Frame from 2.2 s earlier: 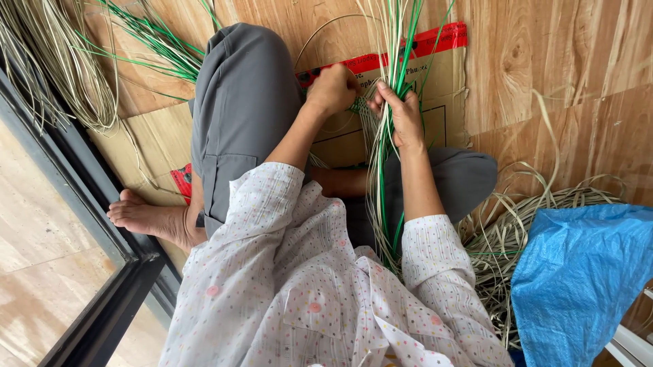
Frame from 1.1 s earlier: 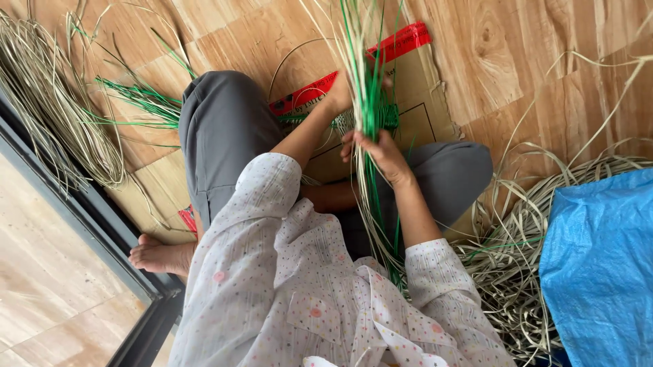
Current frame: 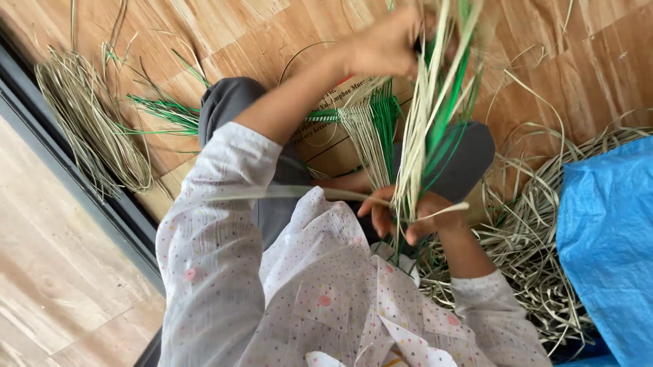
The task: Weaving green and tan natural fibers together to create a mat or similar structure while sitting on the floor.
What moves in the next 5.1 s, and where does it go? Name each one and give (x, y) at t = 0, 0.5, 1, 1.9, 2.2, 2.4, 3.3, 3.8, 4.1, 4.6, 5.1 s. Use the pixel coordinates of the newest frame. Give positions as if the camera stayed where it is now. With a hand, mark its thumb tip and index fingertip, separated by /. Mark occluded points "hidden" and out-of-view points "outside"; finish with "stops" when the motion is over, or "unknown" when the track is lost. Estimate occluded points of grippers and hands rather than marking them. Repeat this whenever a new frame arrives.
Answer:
right hand: (405, 243)/(360, 209) (427, 307)/(429, 308) outside/(422, 357) (403, 86)/(404, 81) (384, 87)/(386, 85) (384, 89)/(384, 86) (375, 101)/(383, 98) (377, 100)/(387, 88) (357, 121)/(367, 124) (363, 124)/(366, 129) (369, 136)/(366, 140)

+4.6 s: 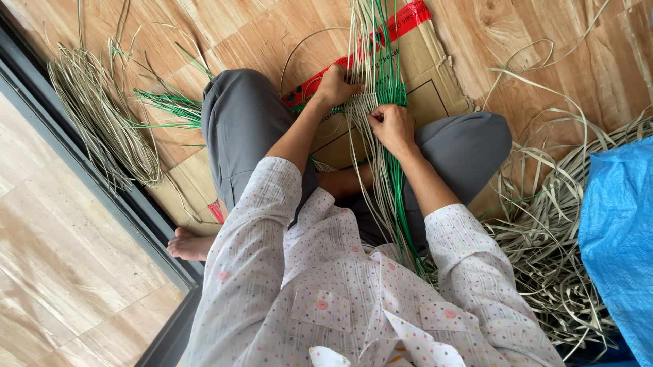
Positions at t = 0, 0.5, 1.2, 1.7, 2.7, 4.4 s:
left hand: (366, 90)/(362, 86) (364, 89)/(362, 85) (367, 94)/(358, 84) (386, 90)/(359, 82) (395, 73)/(394, 54) (335, 11)/outside
right hand: (368, 115)/(371, 121) (375, 128)/(372, 132) (369, 128)/(369, 129) (402, 73)/(405, 81) (392, 88)/(397, 82) (480, 252)/(480, 231)

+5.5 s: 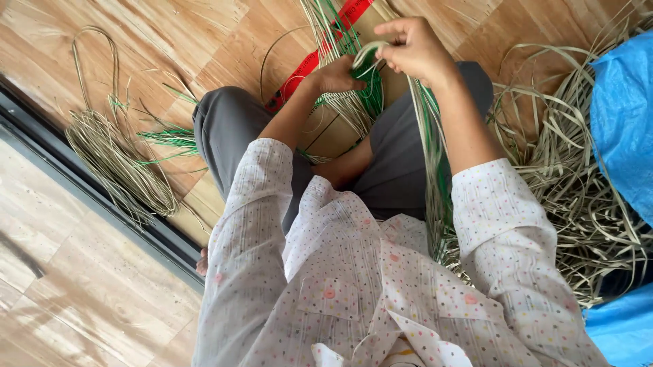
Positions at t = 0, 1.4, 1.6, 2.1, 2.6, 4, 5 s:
left hand: (366, 86)/(363, 81) (351, 51)/(359, 39) (356, 50)/(368, 34) (383, 86)/(390, 82) (442, 231)/(454, 231) (348, 73)/(359, 63) (381, 129)/(387, 109)
right hand: (379, 53)/(374, 32) (448, 167)/(425, 142) (479, 201)/(453, 174) (509, 237)/(487, 212) (444, 41)/(453, 31) (363, 81)/(367, 72) (365, 80)/(369, 75)

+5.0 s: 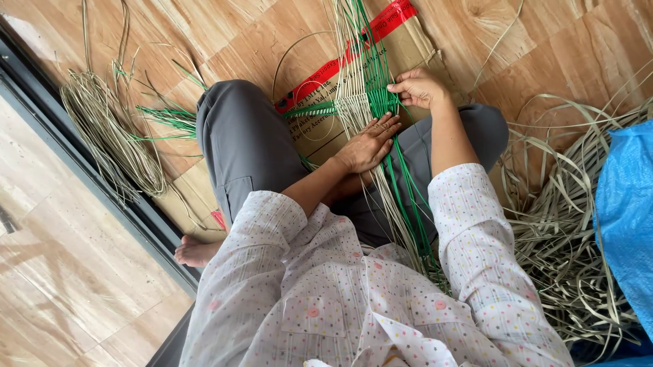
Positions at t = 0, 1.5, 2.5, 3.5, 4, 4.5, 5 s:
left hand: (393, 142)/(402, 123) (335, 82)/(333, 79) (345, 91)/(336, 103) (349, 97)/(335, 99) (366, 98)/(346, 92) (380, 92)/(358, 79) (388, 91)/(371, 78)
right hand: (386, 88)/(391, 84) (375, 86)/(391, 84) (360, 89)/(376, 80) (348, 122)/(355, 126) (349, 126)/(361, 128) (348, 131)/(359, 128) (347, 133)/(363, 134)

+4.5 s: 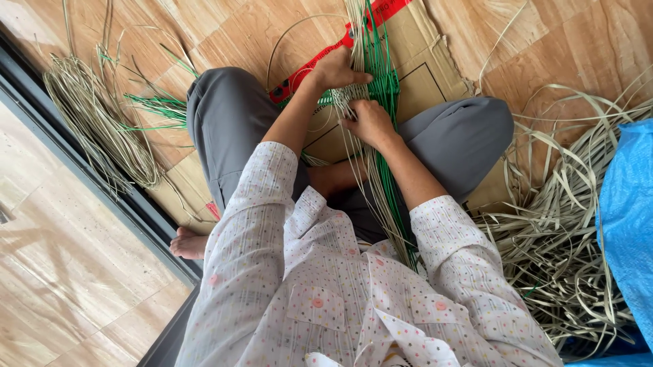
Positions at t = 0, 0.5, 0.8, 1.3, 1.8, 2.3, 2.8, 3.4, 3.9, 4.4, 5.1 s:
green and tan fiber weaving with long loose strands: (365, 92) (366, 95) (379, 87) (375, 88) (365, 113) (362, 88) (362, 107) (366, 105) (369, 102) (371, 103) (374, 106)
left hand: (374, 81)/(351, 67) (383, 80)/(365, 66) (400, 69)/(389, 47) outside outside outside (367, 100)/(384, 81) (378, 101)/(387, 83) (392, 66)/(391, 65) (390, 74)/(390, 69) (386, 81)/(393, 75)
right hand: (340, 123)/(352, 120) (339, 124)/(355, 125) (346, 117)/(356, 109) (343, 120)/(352, 115) (342, 139)/(354, 132) (399, 110)/(393, 99) (386, 93)/(397, 104) (394, 68)/(399, 70) (391, 74)/(400, 83) (397, 63)/(397, 73) (398, 62)/(399, 73)

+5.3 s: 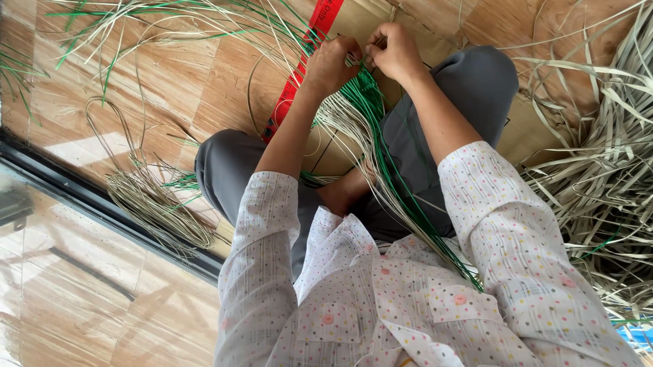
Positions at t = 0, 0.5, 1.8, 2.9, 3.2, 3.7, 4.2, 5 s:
left hand: (354, 68)/(358, 59) (358, 66)/(356, 58) (365, 61)/(361, 63) (357, 59)/(357, 62) (360, 59)/(359, 62) (356, 57)/(359, 62) (345, 56)/(356, 57) (345, 53)/(361, 57)
right hand: (365, 46)/(367, 48) (362, 59)/(368, 61) (358, 57)/(367, 66) (366, 67)/(366, 69) (367, 62)/(368, 66) (366, 43)/(369, 50) unknown

